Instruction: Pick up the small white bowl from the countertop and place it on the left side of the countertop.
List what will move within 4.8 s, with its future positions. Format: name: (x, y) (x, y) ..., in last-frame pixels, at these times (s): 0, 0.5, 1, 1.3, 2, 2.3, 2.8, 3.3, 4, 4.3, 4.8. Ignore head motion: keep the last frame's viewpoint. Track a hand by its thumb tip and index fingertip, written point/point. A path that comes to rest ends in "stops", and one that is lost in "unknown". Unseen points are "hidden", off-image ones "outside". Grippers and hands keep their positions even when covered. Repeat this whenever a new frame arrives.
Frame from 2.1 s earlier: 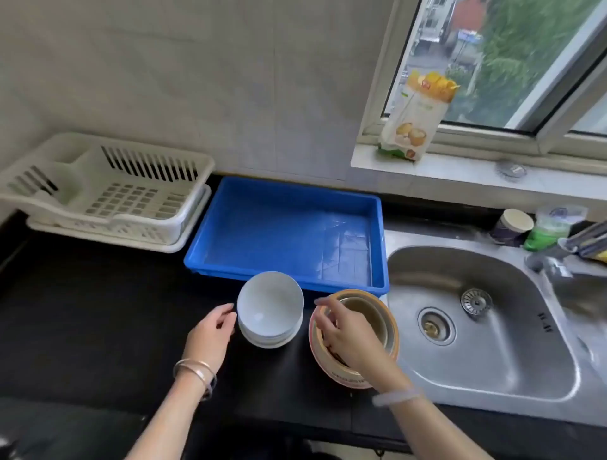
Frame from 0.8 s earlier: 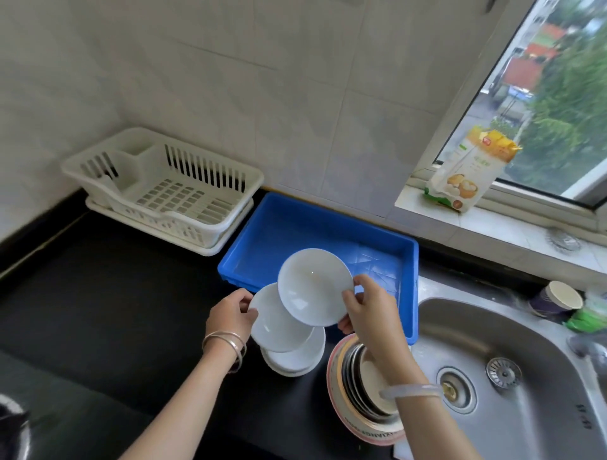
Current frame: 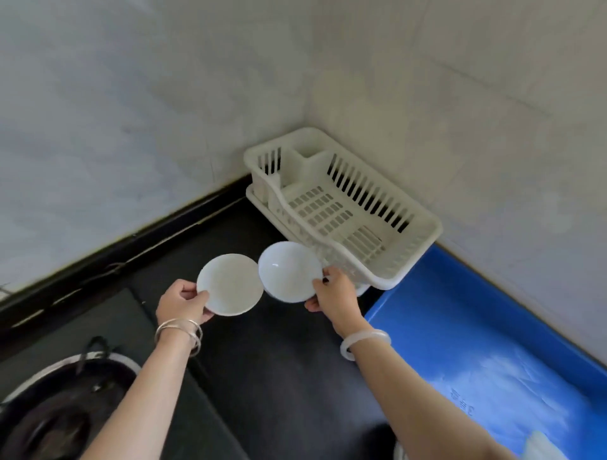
small white bowl: (289, 271) (250, 247) (249, 241) (240, 226) (229, 212) stops
small white bowl: (230, 285) (194, 264) (195, 260) (190, 249) (184, 240) stops
small white bowl: outside outside outside outside outside outside outside outside outside outside (472, 405)
small white bowl: hidden hidden hidden hidden hidden hidden hidden hidden outside outside (396, 395)
left hand: (206, 296)/(204, 292) (177, 282)/(171, 276) (184, 276)/(175, 273) (179, 264)/(172, 263) (177, 255)/(170, 255) (188, 264)/(180, 261) (331, 357)/(336, 347) (417, 457)/(419, 423) (418, 446)/(418, 431) (419, 438)/(427, 440) (364, 378)/(373, 368)
right hand: (316, 280)/(316, 272) (274, 257)/(270, 252) (263, 254)/(273, 245) (252, 239)/(259, 231) (241, 223)/(248, 219) (249, 225)/(251, 225) (383, 326)/(373, 330) outside outside outside (518, 434)/(516, 421)

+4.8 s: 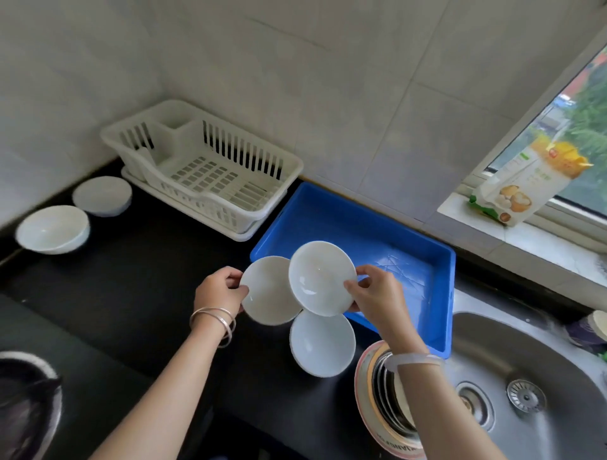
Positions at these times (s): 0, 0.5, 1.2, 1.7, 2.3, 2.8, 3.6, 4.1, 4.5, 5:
small white bowl: (322, 278) (194, 241) (154, 233) (155, 231) (144, 215) stops
small white bowl: (269, 290) (141, 277) (98, 262) (100, 261) (101, 255) stops
small white bowl: (322, 343) (322, 343) (322, 343) (322, 343) (322, 343) (322, 343) (322, 343) (319, 340) (328, 328) (294, 285)
larger white patterned bowl: hidden hidden hidden hidden hidden hidden hidden hidden (314, 362) (246, 316)
left hand: (243, 288)/(248, 277) (111, 292)/(108, 282) (82, 284)/(71, 278) (86, 281)/(75, 278) (91, 274)/(80, 273) (89, 278)/(79, 274) (293, 331)/(289, 315) (297, 345)/(294, 324) (296, 346)/(296, 328) (225, 331)/(220, 315)
right hand: (349, 282)/(346, 274) (223, 243)/(222, 238) (180, 238)/(183, 231) (176, 241)/(187, 233) (160, 226)/(171, 219) (165, 221)/(172, 221) (352, 320)/(347, 317) (349, 328)/(354, 324) (362, 321)/(362, 321) (321, 288)/(321, 284)

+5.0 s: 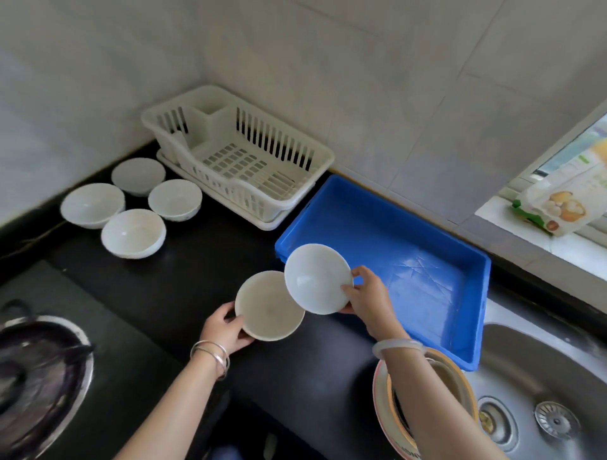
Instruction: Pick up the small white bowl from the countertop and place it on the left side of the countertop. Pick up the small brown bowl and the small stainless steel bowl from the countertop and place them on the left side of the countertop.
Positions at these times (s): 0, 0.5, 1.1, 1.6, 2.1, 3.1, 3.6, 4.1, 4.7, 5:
small white bowl: (318, 279) (239, 243) (228, 241) (218, 228) stops
larger white patterned bowl: (268, 305) (183, 281) (173, 273) (172, 269) stops
small brown bowl: (439, 393) (439, 393) (439, 393) (439, 393) (439, 393) (439, 393) (437, 400) (469, 398) (480, 368) (414, 327)
small brown bowl: hidden hidden hidden hidden hidden hidden hidden (420, 408) (418, 360) (346, 323)
left hand: (246, 318)/(242, 301) (158, 300)/(153, 289) (154, 292)/(145, 285) (154, 290)/(143, 284) (154, 292)/(145, 285) (413, 379)/(410, 364) (415, 379)/(416, 367) (418, 379)/(418, 382) (402, 339)/(401, 346) (323, 314)/(323, 318)
right hand: (346, 284)/(346, 279) (264, 250)/(264, 243) (248, 249)/(253, 242) (237, 240)/(240, 236) (234, 237)/(236, 236) (466, 387)/(460, 380) (467, 402)/(475, 411) (498, 405)/(508, 414) (502, 381)/(502, 374) (435, 332)/(437, 331)

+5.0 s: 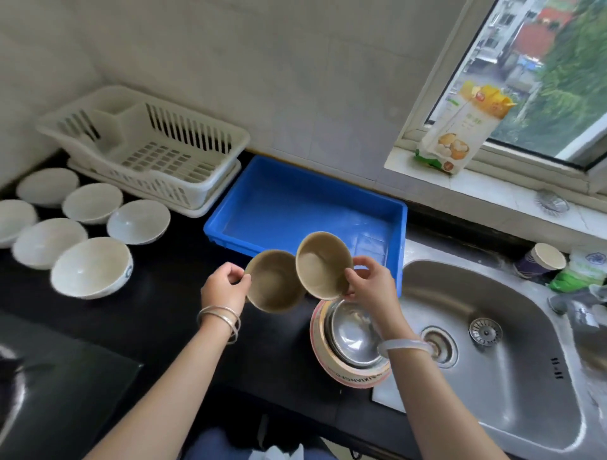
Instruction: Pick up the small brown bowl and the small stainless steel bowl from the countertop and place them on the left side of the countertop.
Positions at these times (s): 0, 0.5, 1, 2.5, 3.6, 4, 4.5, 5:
small brown bowl: (324, 266) (203, 257) (180, 253) (176, 250) stops
small brown bowl: (274, 281) (167, 301) (154, 299) (144, 296) stops
stainless steel bowl: (357, 334) (357, 334) (357, 334) (357, 334) (380, 318) (387, 316) (348, 277) (250, 273)
stainless steel bowl: hidden hidden hidden hidden (348, 344) (353, 342) (300, 296) (212, 324)
left hand: (247, 275)/(247, 278) (134, 311)/(129, 314) (120, 309)/(116, 312) (250, 290)/(254, 284) (336, 311)/(337, 306) (337, 311)/(339, 312) (274, 291)/(273, 289) (181, 331)/(179, 328)
right hand: (347, 268)/(345, 266) (229, 256)/(225, 254) (204, 255)/(203, 247) (319, 273)/(311, 271) (406, 316)/(411, 322) (413, 319)/(418, 322) (374, 283)/(373, 278) (278, 274)/(279, 273)

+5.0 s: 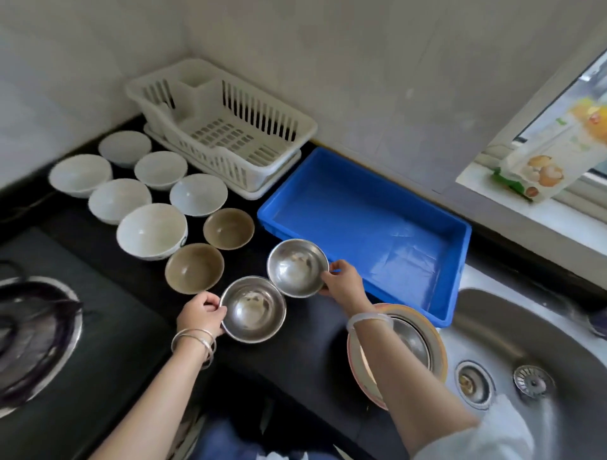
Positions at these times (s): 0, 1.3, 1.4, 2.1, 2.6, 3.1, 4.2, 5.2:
stainless steel bowl: (298, 267) (266, 258) stops
stainless steel bowl: (252, 309) (234, 308) (234, 308) stops
stainless steel bowl: (410, 345) (410, 345) (410, 345) (410, 345) (410, 345) (407, 357) (406, 355) (448, 350)
left hand: (223, 310)/(223, 307) (204, 306)/(205, 301) (201, 307)/(205, 301) (339, 317)/(339, 306) (372, 335)/(379, 309) (370, 339)/(373, 318) (372, 337)/(372, 321) (374, 323)/(375, 308)
right hand: (324, 274)/(326, 273) (288, 267)/(288, 264) (289, 266)/(289, 265) (418, 331)/(425, 323) (423, 364)/(436, 354) (438, 358)/(442, 362) (438, 353)/(439, 345) (477, 355)/(475, 365)

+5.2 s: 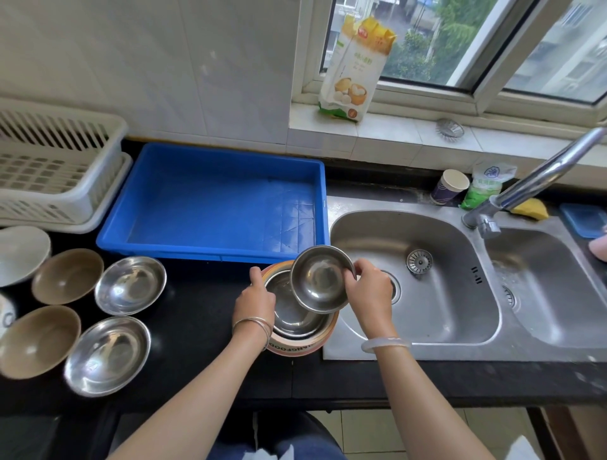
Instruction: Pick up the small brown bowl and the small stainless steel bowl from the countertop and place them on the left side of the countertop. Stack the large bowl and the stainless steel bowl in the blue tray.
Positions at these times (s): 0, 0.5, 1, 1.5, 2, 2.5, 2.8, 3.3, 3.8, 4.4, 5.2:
stainless steel bowl: (322, 279) (322, 265) (226, 255) (202, 280) (194, 288) stops
wider stainless steel bowl: (292, 308) (281, 295) (199, 332) (183, 353) stops
large orange-rimmed bowl: (296, 306) (296, 306) (296, 306) (296, 306) (296, 306) (296, 306) (296, 306) (287, 302) (275, 303) (356, 311) (365, 341)
left hand: (261, 289)/(258, 276) (255, 262)/(252, 270) (162, 309)/(165, 312) (156, 320)/(160, 324) (154, 326)/(165, 320) (150, 334)/(167, 315) (177, 305)/(184, 300) (252, 299)/(247, 311) (236, 288)/(239, 299) (321, 289)/(320, 290) (333, 321)/(330, 315)
right hand: (349, 270)/(350, 278) (347, 261)/(343, 257) (254, 245)/(247, 246) (231, 264)/(235, 264) (233, 278)/(228, 281) (223, 276)/(221, 282) (259, 252)/(258, 246) (324, 292)/(322, 294) (316, 301)/(315, 309) (401, 319)/(397, 329) (402, 344)/(398, 345)

